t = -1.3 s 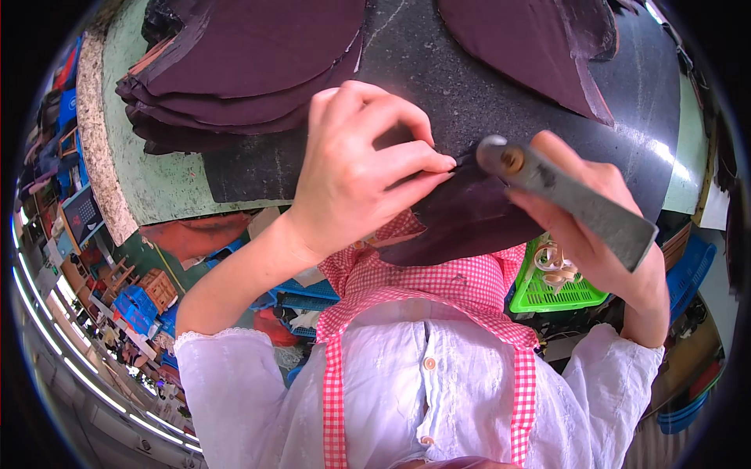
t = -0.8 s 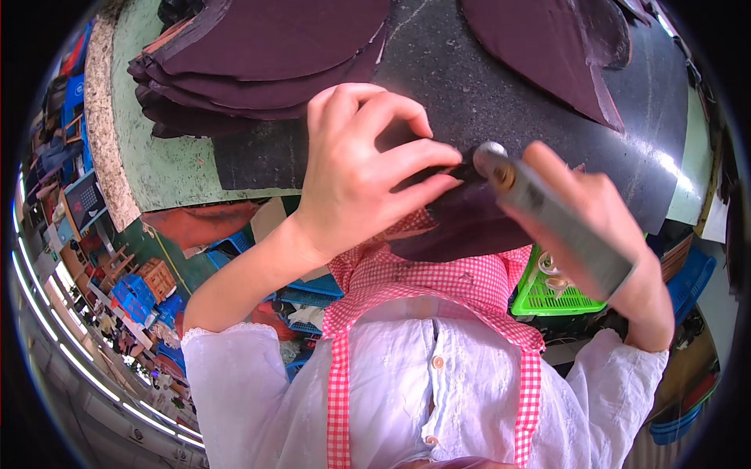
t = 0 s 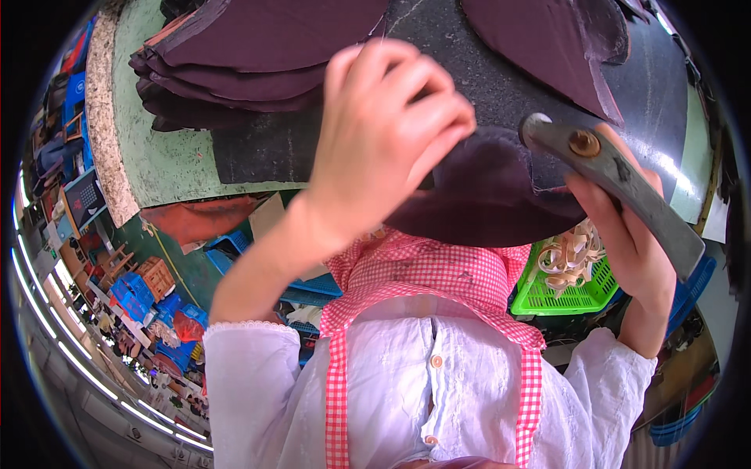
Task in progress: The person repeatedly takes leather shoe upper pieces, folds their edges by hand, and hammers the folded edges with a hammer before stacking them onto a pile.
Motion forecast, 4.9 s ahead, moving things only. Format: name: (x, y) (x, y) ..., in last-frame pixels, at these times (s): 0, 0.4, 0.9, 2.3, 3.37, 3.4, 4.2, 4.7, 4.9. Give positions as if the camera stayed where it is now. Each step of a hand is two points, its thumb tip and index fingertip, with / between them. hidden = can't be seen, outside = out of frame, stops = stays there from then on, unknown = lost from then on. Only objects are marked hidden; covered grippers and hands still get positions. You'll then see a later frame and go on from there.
metal hammer: (610, 174) (613, 194) (590, 166) (560, 190) (566, 155) (580, 136) (641, 117) (641, 184) (570, 211)
maroon leather shoe upper: (483, 197) (479, 198) (482, 196) (467, 207) (489, 213) (496, 205) hidden hidden hidden
maroon leather shoe upper: (272, 23) (272, 23) (272, 23) (272, 23) (272, 23) (272, 23) (501, 207) (504, 181) (475, 193)
left hand: (456, 135)/(460, 122) (482, 134)/(495, 123) (467, 133)/(478, 122) (454, 132)/(466, 121) (463, 175)/(478, 129) (465, 175)/(482, 134) (385, 20)/outside (499, 153)/(519, 136) (495, 129)/(514, 114)
right hand: (564, 192)/(572, 152) (582, 192)/(591, 174) (549, 181)/(566, 153) (530, 180)/(541, 153) (537, 167)/(534, 139) (550, 154)/(547, 123) (591, 178)/(589, 108) (602, 186)/(619, 172) (536, 222)/(560, 200)

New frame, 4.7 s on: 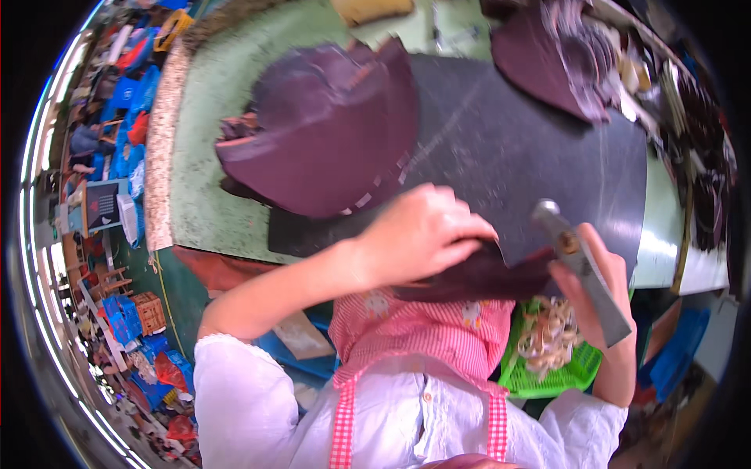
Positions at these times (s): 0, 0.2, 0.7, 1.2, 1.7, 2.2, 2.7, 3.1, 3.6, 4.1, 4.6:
metal hammer: (578, 264) (524, 293) (553, 267) (536, 260) (526, 255) (510, 262) (535, 242) (542, 267) (561, 255) (538, 255) (533, 246)
maroon leather shoe upper: (475, 276) (457, 287) (470, 279) (464, 285) (466, 281) (464, 287) (473, 277) (453, 281) (452, 288) stops
left hand: (472, 256)/(488, 243) (471, 238)/(485, 226) (466, 231)/(475, 226) (456, 238)/(465, 233) (444, 244)/(454, 230) (452, 253)/(447, 243) (451, 246)/(448, 238) (483, 225)/(490, 218) (470, 225)/(482, 216) (459, 224)/(472, 217) (450, 225)/(461, 208)
right hand: (546, 272)/(560, 259) (498, 304)/(517, 286) (514, 268)/(528, 255) (505, 264)/(515, 248) (499, 263)/(511, 249) (494, 268)/(508, 260) (517, 252)/(534, 251) (520, 278)/(535, 270) (533, 263)/(547, 249) (508, 263)/(519, 249) (501, 253)/(508, 242)

